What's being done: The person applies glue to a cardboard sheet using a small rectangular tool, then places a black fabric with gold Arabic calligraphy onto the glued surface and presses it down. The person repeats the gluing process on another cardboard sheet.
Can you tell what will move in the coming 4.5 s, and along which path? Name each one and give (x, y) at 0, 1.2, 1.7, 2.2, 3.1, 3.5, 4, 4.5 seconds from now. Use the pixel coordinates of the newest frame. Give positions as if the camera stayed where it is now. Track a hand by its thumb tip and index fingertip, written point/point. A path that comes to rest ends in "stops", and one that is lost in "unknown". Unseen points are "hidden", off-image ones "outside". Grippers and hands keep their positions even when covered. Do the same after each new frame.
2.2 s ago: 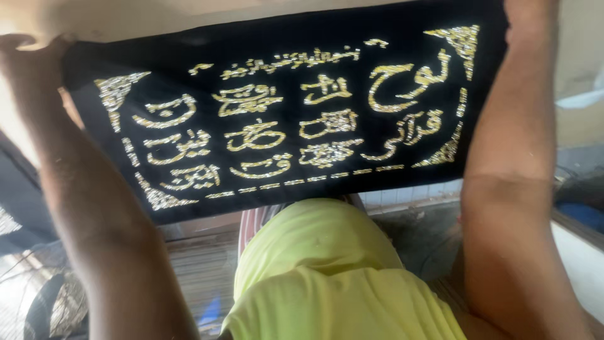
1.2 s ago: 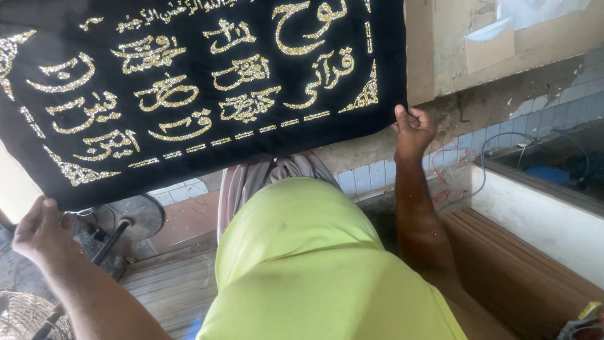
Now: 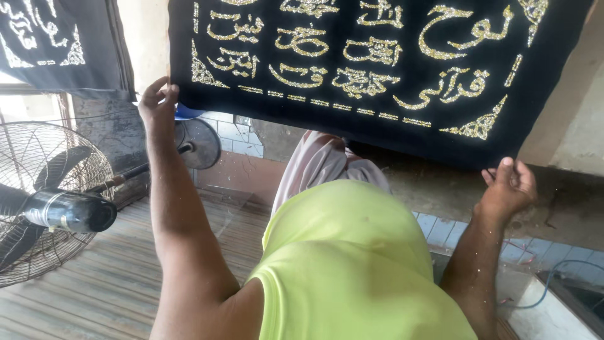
black fabric with gold Arabic calligraphy: (335, 38) (373, 53) (366, 43) (369, 31) (374, 20) (374, 26) (370, 33) (377, 32)
left hand: (176, 89)/(168, 81) (213, 108)/(196, 88) (205, 103)/(188, 82) (235, 9)/outside outside outside outside (267, 11)/outside
right hand: (510, 164)/(513, 163) (515, 183)/(540, 187) (493, 173)/(529, 168) (536, 50)/(601, 25) outside (525, 5)/outside (517, 43)/(586, 10) (513, 50)/(579, 24)

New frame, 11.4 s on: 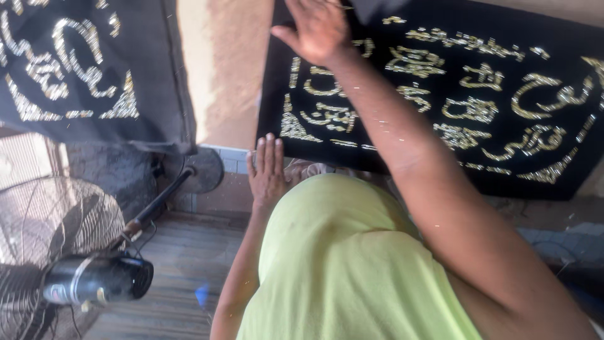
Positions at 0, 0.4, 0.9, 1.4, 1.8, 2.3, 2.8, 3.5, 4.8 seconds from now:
left hand: (299, 165)/(277, 138) (307, 167)/(286, 149) (338, 188)/(311, 178) (489, 228)/(487, 176) (463, 202)/(466, 149) (462, 170)/(447, 120) (273, 141)/(222, 121) (377, 11)/outside (346, 117)/(296, 84)
right hand: (278, 33)/outside (394, 71)/(420, 29) (571, 97)/outside (593, 115)/outside (531, 205)/(575, 189) (511, 157)/(566, 135) (492, 133)/(547, 114) (413, 53)/(449, 2) (531, 26)/(580, 4)

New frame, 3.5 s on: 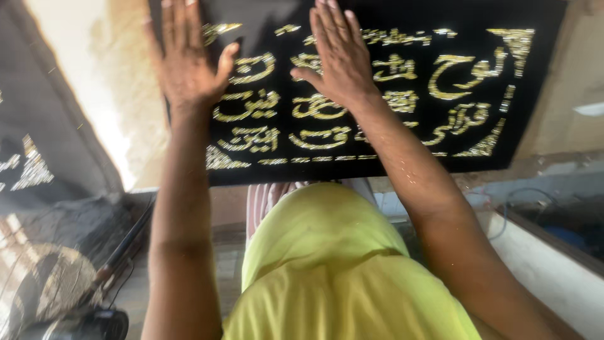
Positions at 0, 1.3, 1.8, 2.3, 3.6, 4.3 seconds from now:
left hand: (233, 43)/outside (238, 150)/(179, 127) (222, 155)/(172, 141) (228, 150)/(176, 136) (371, 192)/(338, 147) (351, 183)/(331, 155)
right hand: (293, 71)/(319, 10) (411, 20)/outside unknown

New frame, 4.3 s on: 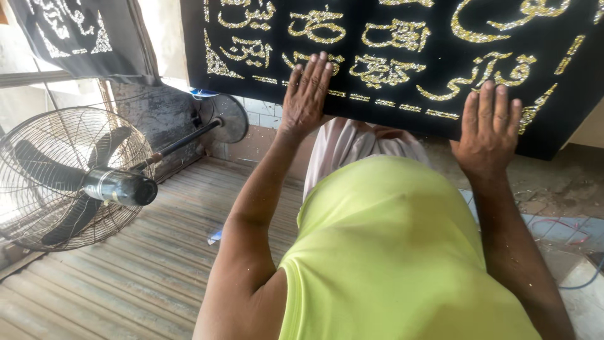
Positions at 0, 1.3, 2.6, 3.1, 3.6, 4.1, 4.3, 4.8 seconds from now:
black fabric with gold Arabic calligraphy: (359, 26) (349, 38) outside outside outside outside outside outside
left hand: (343, 109)/(321, 61) (285, 103)/(297, 103) (295, 56)/(294, 36) outside outside outside outside outside
right hand: (460, 122)/(476, 96) (529, 152)/(548, 149) outside outside outside outside outside outside

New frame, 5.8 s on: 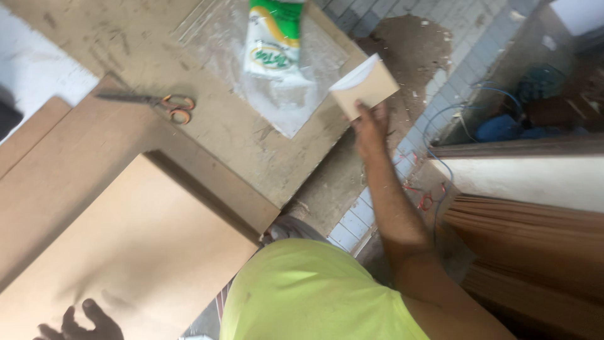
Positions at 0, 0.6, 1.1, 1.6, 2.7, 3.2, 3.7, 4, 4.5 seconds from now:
small rectangular glue spreader card: (364, 87) (308, 63) (303, 80) (287, 187) (220, 212) (103, 327) (151, 281) outside outside
left hand: (85, 299)/(74, 310) (100, 318)/(98, 330) (90, 339)/outside outside outside outside outside outside outside
right hand: (359, 103)/(368, 90) (322, 68)/(309, 62) (313, 90)/(309, 82) (294, 195)/(287, 188) (229, 238)/(224, 227) outside (145, 305)/(142, 302) outside outside

